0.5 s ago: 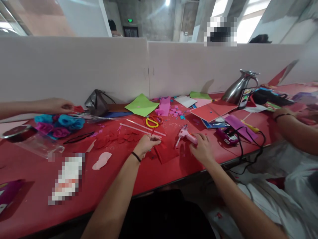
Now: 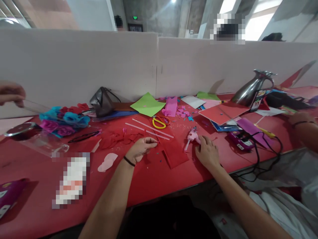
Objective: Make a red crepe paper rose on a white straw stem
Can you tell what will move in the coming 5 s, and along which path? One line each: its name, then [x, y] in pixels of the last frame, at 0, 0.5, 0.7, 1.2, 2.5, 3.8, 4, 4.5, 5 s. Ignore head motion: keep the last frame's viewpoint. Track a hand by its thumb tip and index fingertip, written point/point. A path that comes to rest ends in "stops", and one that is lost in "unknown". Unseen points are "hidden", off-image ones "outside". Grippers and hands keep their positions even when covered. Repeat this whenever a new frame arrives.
pink hot glue gun: [194, 137] [194, 137] [194, 137] [206, 136] [163, 177] [166, 177] [165, 179] [184, 174] [192, 143]
thin red paper-wrapped stem: [151, 143] [146, 138] [146, 139] [140, 144] [144, 147] [144, 147] [143, 146] [143, 147] [138, 146]
left hand: [160, 146]/[157, 145] [155, 149]/[155, 148] [153, 149]/[153, 149] [147, 156]/[147, 156] [147, 159]/[148, 157] [147, 159]/[148, 158] [147, 159]/[147, 157] [147, 159]/[148, 157] [146, 154]/[149, 152]
right hand: [199, 146]/[199, 137] [199, 145]/[200, 137] [198, 144]/[199, 137] [200, 143]/[200, 142] [172, 180]/[166, 176] [175, 179]/[167, 173] [177, 179]/[169, 175] [187, 174]/[181, 169] [199, 146]/[194, 139]

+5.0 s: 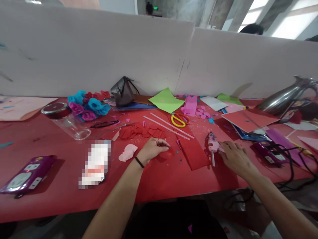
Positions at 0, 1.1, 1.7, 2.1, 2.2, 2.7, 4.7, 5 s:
thin red paper-wrapped stem: [158, 139] [156, 121] [162, 123] [161, 122] [160, 122] [166, 125] [162, 126] [162, 127]
red crepe paper petal: [164, 154] [166, 126] [173, 117] [196, 109] [201, 106] [182, 111] [168, 123] [168, 123]
left hand: [167, 149]/[169, 148] [158, 126]/[161, 127] [163, 128]/[162, 129] [161, 128]/[158, 128] [160, 128]/[157, 128] [171, 129]/[166, 130] [162, 129]/[160, 129] [163, 130]/[160, 129]
right hand: [222, 150]/[217, 142] [170, 125]/[170, 126] [174, 119]/[175, 120] [198, 112]/[198, 113] [199, 112]/[199, 113] [186, 112]/[186, 115] [170, 121]/[172, 123] [170, 122]/[171, 124]

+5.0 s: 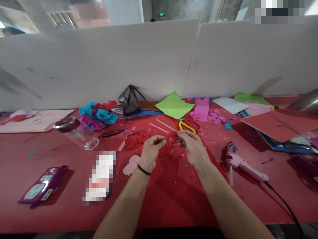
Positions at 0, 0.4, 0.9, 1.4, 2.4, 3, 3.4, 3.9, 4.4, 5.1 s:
red crepe paper petal: [172, 137] [171, 138] [172, 137] [166, 131] [163, 131] stops
left hand: [169, 141]/[166, 140] [167, 142]/[166, 140] [168, 142]/[166, 139] [167, 138]/[162, 138] [163, 136]/[160, 137] [164, 137]/[163, 136] [166, 137]/[164, 136] [165, 137]/[164, 136] [165, 137]/[164, 137] [166, 139]/[165, 140]
right hand: [176, 133]/[178, 135] [176, 133]/[177, 135] [176, 133]/[177, 134] [165, 144]/[165, 140] [164, 144]/[164, 143] [165, 144]/[165, 143] [165, 145]/[165, 144] [164, 145]/[165, 144] [164, 147]/[164, 145] [163, 148]/[164, 146]

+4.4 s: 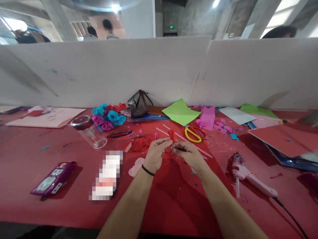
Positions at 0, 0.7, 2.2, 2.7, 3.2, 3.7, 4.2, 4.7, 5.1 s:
left hand: [173, 142]/[172, 141] [174, 144]/[172, 145] [173, 145]/[165, 147] [175, 145]/[171, 147] [164, 139]/[163, 134] [173, 143]/[171, 144] [176, 144]/[170, 144] [170, 141]/[170, 140] [174, 144]/[173, 143]
right hand: [171, 151]/[171, 149] [171, 152]/[172, 151] [168, 150]/[169, 151] [169, 148]/[171, 152] [174, 144]/[174, 146] [170, 148]/[170, 150] stops

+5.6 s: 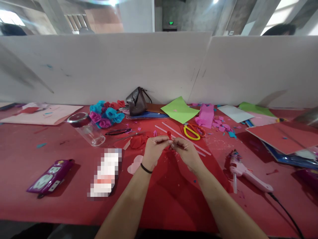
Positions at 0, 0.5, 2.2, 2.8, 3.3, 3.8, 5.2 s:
thin red paper-wrapped stem: [170, 139] [170, 139] [78, 175] [120, 169] [126, 171] [128, 163] [134, 163]
red crepe paper petal: [169, 134] [169, 133] [71, 170] [117, 165] [123, 167] [126, 158] [133, 158]
red crepe paper petal: hidden hidden hidden hidden [151, 140] [153, 140] [162, 140]
left hand: [173, 142]/[173, 143] [174, 141]/[172, 142] [93, 173]/[90, 179] [124, 174]/[122, 175] [126, 175]/[126, 176] [128, 160]/[128, 164] [136, 164]/[135, 166]

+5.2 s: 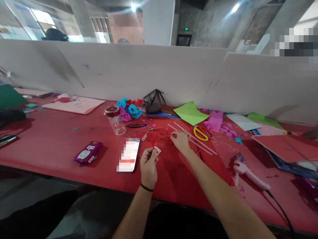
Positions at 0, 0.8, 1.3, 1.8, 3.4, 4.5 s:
pink hot glue gun: [246, 171] [246, 171] [246, 171] [246, 171] [249, 167] [224, 186]
thin red paper-wrapped stem: [154, 149] [167, 142] [167, 155] [161, 151] [193, 160] [195, 159]
red crepe paper petal: [153, 145] [167, 138] [169, 151] [161, 147] [198, 157] [198, 156]
red crepe paper petal: [173, 136] [176, 140] [180, 154] [192, 160] [201, 181] [201, 181]
left hand: [156, 149]/[154, 151] [175, 143]/[169, 143] [176, 158]/[172, 158] [173, 156]/[168, 157] [193, 172]/[192, 169] [195, 173]/[191, 170]
right hand: [172, 136]/[170, 137] [175, 138]/[175, 138] [179, 154]/[180, 154] [192, 156]/[194, 157] [248, 171]/[248, 165] [222, 196]/[224, 202]

